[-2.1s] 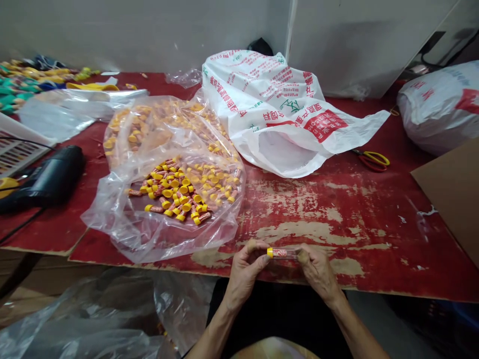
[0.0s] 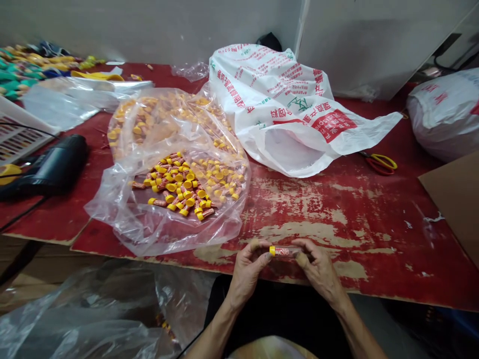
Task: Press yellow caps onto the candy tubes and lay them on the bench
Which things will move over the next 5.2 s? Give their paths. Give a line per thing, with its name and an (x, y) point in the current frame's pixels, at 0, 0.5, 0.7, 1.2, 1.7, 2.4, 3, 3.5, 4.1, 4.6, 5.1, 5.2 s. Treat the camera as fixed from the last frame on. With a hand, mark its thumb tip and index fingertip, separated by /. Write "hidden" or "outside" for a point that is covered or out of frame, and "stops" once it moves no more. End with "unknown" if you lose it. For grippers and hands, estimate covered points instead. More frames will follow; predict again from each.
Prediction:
clear candy tube with yellow cap: (283, 251) (281, 251) (283, 251) (282, 252) (284, 254) (281, 253) (278, 252) (278, 258) (315, 207) (306, 209) stops
yellow cap with pink insert: hidden hidden hidden hidden hidden hidden hidden hidden (197, 217) (200, 218) (189, 227) (204, 233)
left hand: (272, 254)/(270, 247) (270, 253)/(268, 247) (271, 255)/(269, 248) (272, 256)/(270, 248) (273, 258)/(271, 249) (270, 257)/(268, 249) (268, 256)/(266, 248) (269, 259)/(267, 252) (192, 222)/(200, 214) (198, 219)/(201, 218) (189, 232)/(184, 225) (203, 237)/(199, 228)
right hand: (295, 253)/(291, 247) (292, 253)/(288, 254) (292, 253)/(289, 245) (293, 253)/(291, 257) (295, 253)/(290, 248) (294, 252)/(291, 261) (291, 252)/(290, 253) (291, 250)/(294, 264) (322, 214)/(322, 212) (318, 186)/(317, 191) (302, 163)/(305, 158) (302, 162)/(305, 158)

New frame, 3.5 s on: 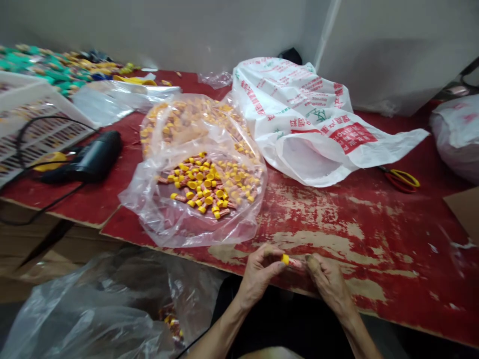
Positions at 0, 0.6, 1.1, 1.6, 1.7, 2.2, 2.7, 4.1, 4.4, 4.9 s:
clear candy tube with yellow cap: (295, 263) (331, 217) (321, 218) stops
yellow cap with pink insert: hidden (218, 214) (219, 216) (209, 224) (224, 231) (279, 247) (292, 256) (291, 260) (290, 257) (288, 258)
clear plastic tube: hidden hidden hidden hidden hidden (316, 233) (314, 258) (303, 262) (301, 258) (299, 260)
left hand: (285, 263)/(283, 256) (213, 219)/(220, 212) (216, 217)/(219, 216) (210, 228)/(205, 221) (224, 234)/(218, 225) (276, 251)/(275, 240) (289, 262)/(284, 250) (288, 263)/(283, 255) (285, 262)/(282, 253) (284, 263)/(279, 253)
right hand: (306, 257)/(308, 272) (338, 224)/(337, 223) (335, 196)/(334, 201) (318, 171)/(322, 167) (318, 171)/(322, 168) (317, 235)/(307, 223) (317, 264)/(308, 247) (307, 264)/(304, 262) (307, 263)/(302, 252) (310, 259)/(310, 269)

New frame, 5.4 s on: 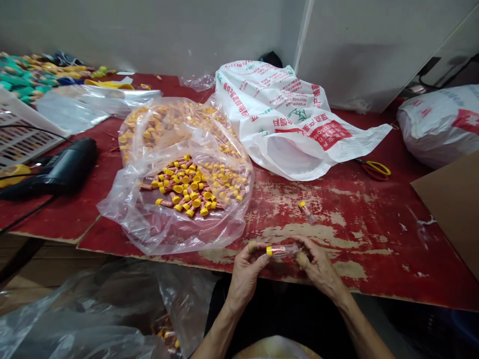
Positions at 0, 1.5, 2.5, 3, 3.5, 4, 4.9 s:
yellow cap with pink insert: (275, 250) (278, 253) (295, 222) (293, 215) stops
clear plastic tube: (286, 251) (288, 254) (301, 226) (297, 223) stops
yellow cap with pink insert: hidden hidden hidden hidden hidden (250, 237) (295, 253)
clear plastic tube: hidden hidden hidden hidden hidden (290, 155) (303, 253)
left hand: (270, 255)/(266, 247) (273, 258)/(270, 250) (214, 223)/(218, 217) (204, 210)/(202, 210) unknown
right hand: (295, 251)/(290, 246) (294, 253)/(291, 260) (306, 230)/(306, 233) (306, 212)/(305, 212) (271, 146)/(275, 145) (293, 161)/(291, 156) (310, 244)/(310, 258)

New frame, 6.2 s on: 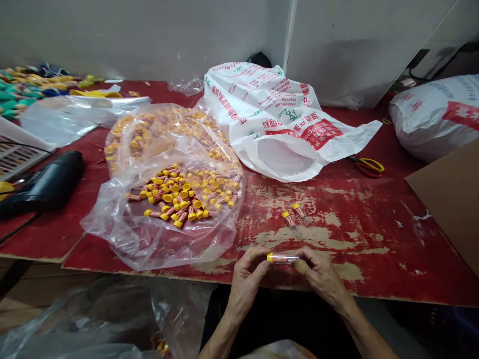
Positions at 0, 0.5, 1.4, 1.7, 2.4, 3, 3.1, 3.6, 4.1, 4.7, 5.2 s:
yellow cap with pink insert: (276, 257) (274, 257) (273, 258) (273, 259) (269, 258) (269, 260) (267, 258) (267, 260) (268, 263) (252, 271) (275, 221)
clear plastic tube: (286, 258) (285, 257) (283, 258) (282, 260) (280, 258) (280, 259) (278, 257) (278, 261) (279, 262) (263, 273) (280, 231)
left hand: (271, 262)/(270, 254) (269, 262)/(269, 254) (269, 262)/(268, 255) (269, 262)/(269, 256) (265, 261)/(266, 255) (266, 261)/(267, 254) (265, 261)/(266, 253) (265, 261)/(266, 255) (265, 263)/(266, 255) (260, 261)/(264, 255) (199, 220)/(210, 219)
right hand: (295, 259)/(292, 264) (295, 258)/(290, 258) (293, 260)/(289, 260) (293, 254)/(300, 274) (290, 259)/(287, 252) (292, 255)/(288, 258) (289, 260)/(285, 253) (291, 258)/(290, 270) (291, 256)/(287, 254) (280, 268)/(276, 265) (279, 233)/(281, 219)

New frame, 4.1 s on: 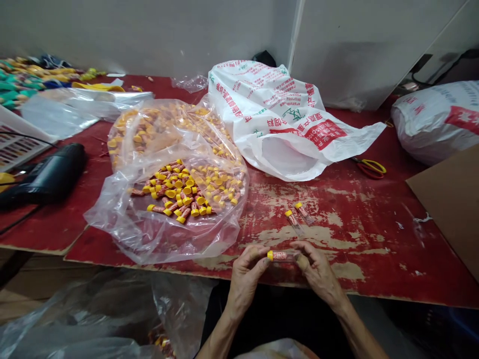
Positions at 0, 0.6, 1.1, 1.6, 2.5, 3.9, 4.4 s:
yellow cap with pink insert: (276, 256) (260, 264) (282, 216) stops
clear plastic tube: (286, 256) (271, 267) (286, 227) stops
yellow cap with pink insert: hidden hidden hidden hidden (253, 236) (269, 253) (265, 255)
clear plastic tube: hidden hidden hidden hidden (281, 231) (280, 251) (275, 255)
left hand: (269, 258)/(270, 251) (264, 256)/(268, 251) (203, 215)/(213, 215) (193, 217)/(202, 215) (249, 240)/(250, 229) (264, 258)/(261, 250) (261, 260)/(259, 254)
right hand: (295, 252)/(290, 251) (283, 264)/(278, 261) (282, 230)/(284, 216) (274, 159)/(271, 163) (286, 232)/(277, 224) (279, 253)/(275, 252) (282, 253)/(282, 261)

